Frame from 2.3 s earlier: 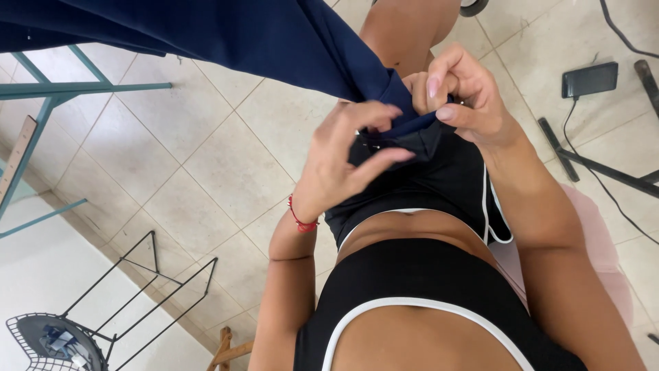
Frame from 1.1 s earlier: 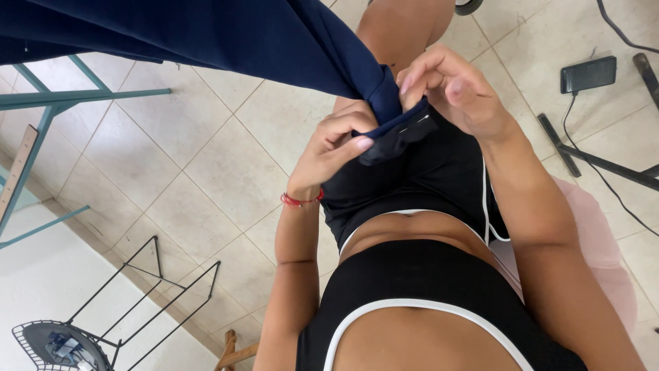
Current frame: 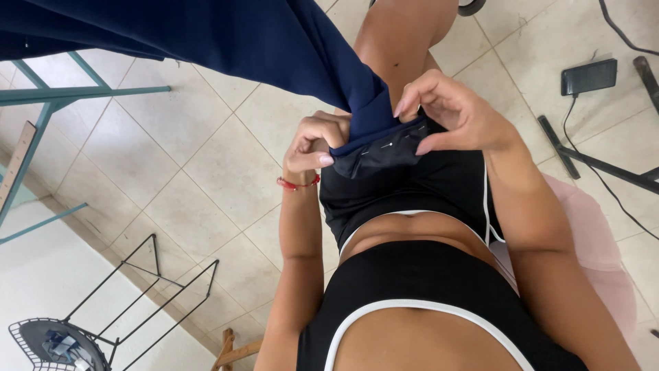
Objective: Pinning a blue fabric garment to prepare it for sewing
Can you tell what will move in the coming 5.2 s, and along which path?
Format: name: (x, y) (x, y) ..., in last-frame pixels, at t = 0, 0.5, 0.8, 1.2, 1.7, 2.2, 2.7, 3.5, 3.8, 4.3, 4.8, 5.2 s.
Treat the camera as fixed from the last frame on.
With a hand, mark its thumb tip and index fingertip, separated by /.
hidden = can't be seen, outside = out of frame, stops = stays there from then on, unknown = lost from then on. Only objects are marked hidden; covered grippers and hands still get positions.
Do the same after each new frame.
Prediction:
navy blue garment: (263, 46) (267, 33) (269, 20) (264, 21) (266, 23) (264, 27) (263, 31) (260, 33) stops
silver straight pin: hidden hidden hidden (430, 52) (423, 72) (414, 81) (406, 90) (410, 91) (400, 94) (394, 93) (396, 96) (402, 92)
silver straight pin: hidden hidden hidden (426, 74) (417, 92) (400, 97) (407, 101) (418, 106) hidden hidden hidden hidden
left hand: (329, 160)/(335, 158) (380, 121)/(374, 24) (385, 93)/(380, 23) (411, 100)/(412, 74) (416, 108)/(419, 87) (388, 98)/(401, 88) (398, 107)/(403, 104) (390, 110)/(389, 99) (387, 104)/(390, 93) (379, 99)/(380, 85) (387, 102)/(387, 88) (392, 110)/(393, 101)
right hand: (418, 147)/(406, 106) (417, 86)/(411, 79) (411, 91)/(398, 89) (409, 94)/(407, 79) (412, 89)/(423, 65) (428, 71)/(425, 69) (411, 81)/(412, 83) (417, 76)/(418, 79) (407, 78)/(406, 86) (402, 84)/(403, 91) (404, 83)/(404, 93) (407, 86)/(408, 89)

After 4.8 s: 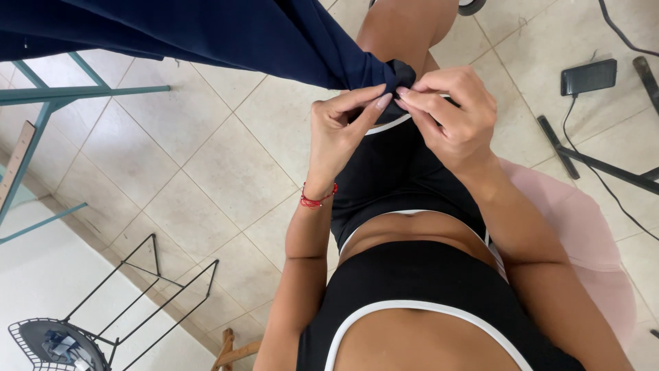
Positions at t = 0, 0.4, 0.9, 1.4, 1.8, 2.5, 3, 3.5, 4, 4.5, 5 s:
navy blue garment: (257, 36) (256, 35) (258, 35) (258, 37) (254, 38) (258, 40) (258, 41) (258, 44) (258, 48) stops
silver straight pin: (395, 97) (402, 93) (412, 77) (423, 60) (405, 70) (408, 75) (410, 79) (401, 77) (397, 78) (398, 81) (399, 84)
silver straight pin: hidden hidden (405, 102) (396, 104) (390, 109) (404, 91) (395, 116) stops
left hand: (386, 102)/(387, 88) (392, 110)/(393, 102) (394, 115)/(397, 90) (386, 115)/(379, 87) (391, 115)/(380, 96) (385, 116)/(381, 110) (379, 121)/(378, 110) (371, 111)/(360, 100) (373, 110)/(358, 93) (373, 108)/(364, 97) (375, 104)/(362, 97)
right hand: (403, 83)/(404, 94) (406, 86)/(408, 90) (415, 73)/(422, 82) (402, 94)/(410, 94) (390, 95)/(394, 99) (412, 79)/(416, 81) (396, 115)/(403, 116) (392, 114)/(397, 118) (399, 114)/(402, 118) (407, 108)/(413, 114) (405, 102)/(411, 112)

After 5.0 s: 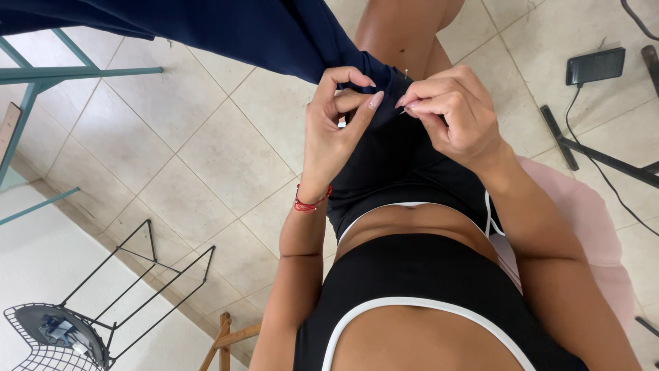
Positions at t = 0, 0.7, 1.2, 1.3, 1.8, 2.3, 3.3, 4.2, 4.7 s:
navy blue garment: (252, 34) (253, 33) (265, 28) (268, 32) (267, 26) (237, 21) (230, 16) (230, 22) (266, 34)
silver straight pin: (407, 74) (402, 68) (410, 82) (411, 86) (404, 77) (397, 43) (387, 42) hidden hidden
left hand: (380, 95)/(367, 88) (388, 107)/(371, 92) (378, 118)/(356, 97) (379, 123)/(356, 98) (374, 115)/(347, 95) (385, 98)/(361, 70) (372, 82)/(358, 72) (368, 108)/(342, 65) (364, 110)/(351, 78)
right hand: (412, 94)/(418, 105) (411, 93)/(416, 99) (425, 311)/(449, 333) unknown

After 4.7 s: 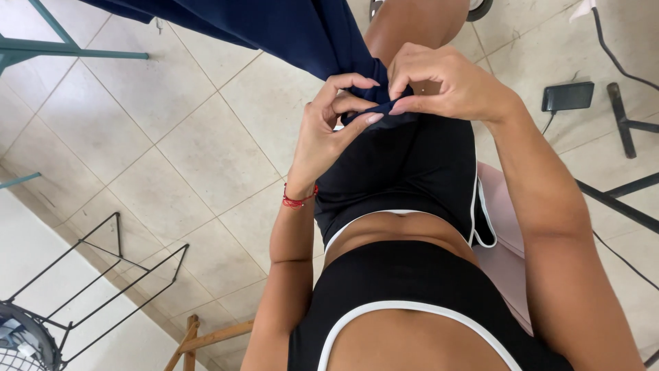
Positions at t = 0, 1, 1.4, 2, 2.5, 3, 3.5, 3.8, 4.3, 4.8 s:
navy blue garment: (288, 31) (295, 37) (298, 36) (288, 32) (285, 30) (277, 28) (269, 39) (266, 29) (255, 22) (253, 23)
left hand: (379, 116)/(369, 83) (387, 132)/(384, 112) (381, 127)/(379, 125) (383, 126)/(385, 114) (390, 122)/(381, 123) (401, 109)/(397, 106) (378, 108)/(377, 98) (378, 105)/(376, 98) (385, 102)/(382, 96) (389, 104)/(386, 99)
right hand: (390, 109)/(396, 107) (411, 98)/(419, 95) (424, 87)/(429, 88) (422, 90)/(428, 88) (413, 95)/(420, 92) (402, 102)/(404, 100) (437, 217)/(448, 189) (432, 197)/(472, 183) (406, 91)/(409, 93) (406, 88)/(407, 91)

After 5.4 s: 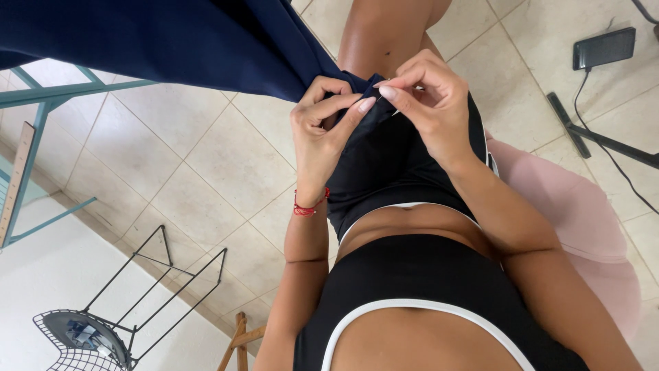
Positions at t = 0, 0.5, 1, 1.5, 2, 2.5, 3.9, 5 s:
navy blue garment: (216, 44) (216, 46) (235, 48) (256, 59) (263, 58) (274, 58) outside outside
silver straight pin: (379, 96) (381, 101) (384, 119) (372, 139) (381, 139) (402, 118) hidden hidden
left hand: (370, 101)/(369, 100) (373, 102)/(373, 99) (373, 124)/(372, 119) (365, 152)/(359, 134) (375, 154)/(365, 144) (386, 157)/(388, 131) (328, 62)/(334, 46) (310, 108)/(319, 125)
right hand: (383, 85)/(385, 90) (385, 88)/(387, 93) (410, 79)/(388, 82) (411, 98)/(413, 98) (426, 103)/(427, 104) (433, 49)/(429, 68) (429, 38)/(422, 36) (386, 77)/(377, 66)

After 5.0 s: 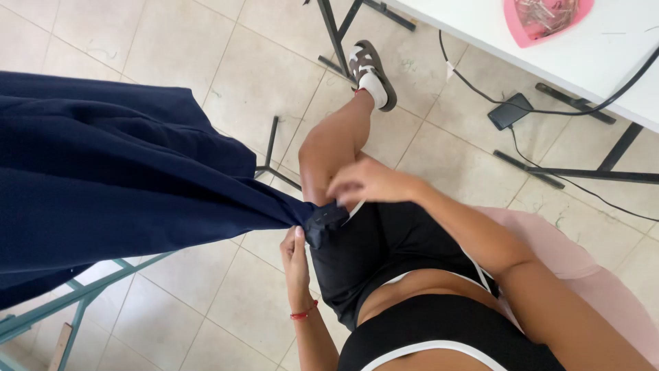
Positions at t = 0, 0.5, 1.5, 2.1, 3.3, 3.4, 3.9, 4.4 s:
needle with dark thread: hidden outside (440, 22) (487, 105) hidden hidden hidden hidden
left hand: (298, 231)/(309, 241) (322, 225)/(334, 218) (428, 39)/(433, 29) (471, 97)/(472, 92) (432, 130)/(465, 121) (436, 123)/(453, 116) outside unknown

